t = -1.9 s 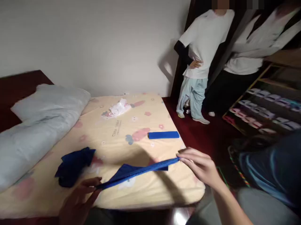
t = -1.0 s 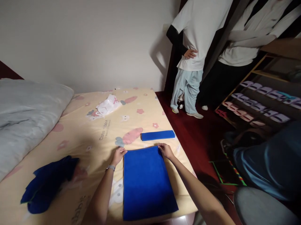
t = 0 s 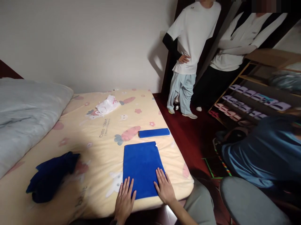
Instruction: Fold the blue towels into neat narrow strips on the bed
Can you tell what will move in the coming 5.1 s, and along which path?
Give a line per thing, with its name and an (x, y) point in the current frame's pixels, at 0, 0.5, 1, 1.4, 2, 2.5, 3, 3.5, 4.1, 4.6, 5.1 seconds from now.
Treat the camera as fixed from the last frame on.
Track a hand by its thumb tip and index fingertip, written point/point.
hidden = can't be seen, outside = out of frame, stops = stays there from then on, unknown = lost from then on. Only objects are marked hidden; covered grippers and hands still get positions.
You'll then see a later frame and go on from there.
left hand: (134, 192)/(134, 179) (138, 195)/(141, 182) (131, 204)/(135, 191) (122, 200)/(131, 189) (123, 192)/(124, 187) (122, 187)/(123, 183) (123, 183)/(125, 180) (125, 184)/(123, 181) (124, 186)/(125, 182) (142, 190)/(142, 177) (134, 190)/(130, 177)
right hand: (154, 182)/(156, 169) (149, 189)/(149, 176) (164, 197)/(158, 184) (169, 191)/(162, 184) (168, 185)/(164, 182) (167, 178)/(165, 180) (166, 174)/(165, 174) (165, 175)/(166, 177) (167, 176)/(167, 176) (140, 190)/(139, 176) (158, 185)/(156, 172)

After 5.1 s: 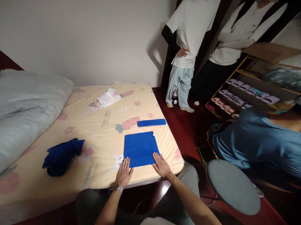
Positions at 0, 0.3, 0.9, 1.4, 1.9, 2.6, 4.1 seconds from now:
blue towel: (141, 149) (141, 150) (141, 149) (141, 158) (141, 153) stops
left hand: (133, 168)/(130, 158) (128, 169)/(129, 159) (124, 166)/(127, 159) (122, 175)/(126, 169) (123, 164)/(123, 159) (133, 167)/(136, 158) (124, 166)/(124, 162)
right hand: (153, 164)/(152, 154) (160, 163)/(158, 153) (161, 159)/(157, 154) (162, 168)/(158, 164) (160, 157)/(158, 155) (155, 160)/(153, 153) (161, 159)/(158, 156)

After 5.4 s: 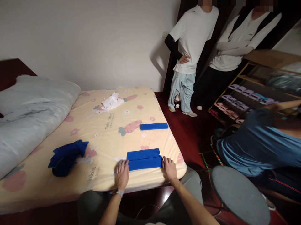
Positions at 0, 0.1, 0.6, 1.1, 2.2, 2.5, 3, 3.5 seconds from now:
blue towel: (144, 159) (144, 160) (144, 159) (144, 158) (143, 151) stops
left hand: (128, 168)/(130, 160) (134, 170)/(136, 161) (138, 170)/(138, 160) (127, 168)/(131, 159) (141, 157)/(143, 149) (138, 158)/(138, 149) (133, 158)/(132, 150) (122, 163)/(123, 157)
right hand: (163, 161)/(162, 157) (160, 163)/(158, 158) (152, 167)/(150, 157) (162, 167)/(157, 156) (146, 154)/(144, 146) (147, 156)/(146, 147) (157, 155)/(156, 147) (164, 158)/(161, 150)

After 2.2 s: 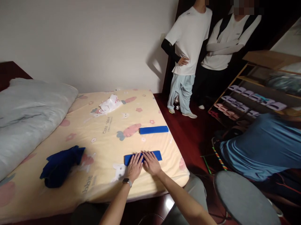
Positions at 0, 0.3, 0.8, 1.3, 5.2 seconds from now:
left hand: (140, 164)/(142, 156) (137, 165)/(137, 156) (132, 166)/(131, 156) (121, 172)/(122, 165) (147, 175)/(145, 170)
right hand: (146, 161)/(143, 153) (147, 163)/(146, 153) (158, 161)/(156, 152) (165, 165)/(161, 157) (147, 159)/(147, 151)

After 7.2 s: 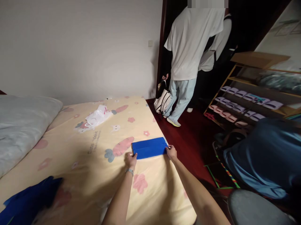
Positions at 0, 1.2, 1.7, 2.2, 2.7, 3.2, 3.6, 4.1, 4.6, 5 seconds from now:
blue towel with green trim: (29, 201) (27, 207) (21, 210) outside (111, 222) (133, 221) (149, 223) (141, 221) outside (133, 210)
left hand: (136, 153)/(134, 152) (39, 205)/(30, 201) (9, 197)/(10, 194) outside outside/(131, 221) (125, 214)/(125, 216) outside outside/(42, 224) outside (81, 184)/(83, 184)

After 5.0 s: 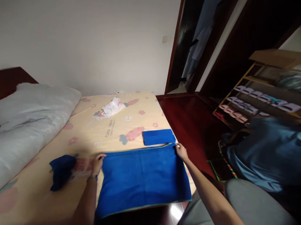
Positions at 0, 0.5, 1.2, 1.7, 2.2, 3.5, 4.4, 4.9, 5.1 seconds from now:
blue towel with green trim: (143, 178) (146, 174) (143, 174) (143, 175) (142, 174) (124, 184) (113, 184) (145, 209) (144, 200)
left hand: (104, 155)/(106, 156) (110, 150)/(111, 148) (98, 193)/(97, 192) (139, 189)/(141, 185) (194, 195)/(193, 193) (98, 209)/(100, 212) (86, 211)/(78, 224) unknown
right hand: (177, 145)/(175, 145) (172, 142)/(173, 143) (186, 177)/(187, 180) (185, 163)/(185, 165) (173, 144)/(172, 143) (108, 151)/(105, 150) (133, 142)/(132, 142) (192, 178)/(189, 174) (183, 168)/(180, 165)

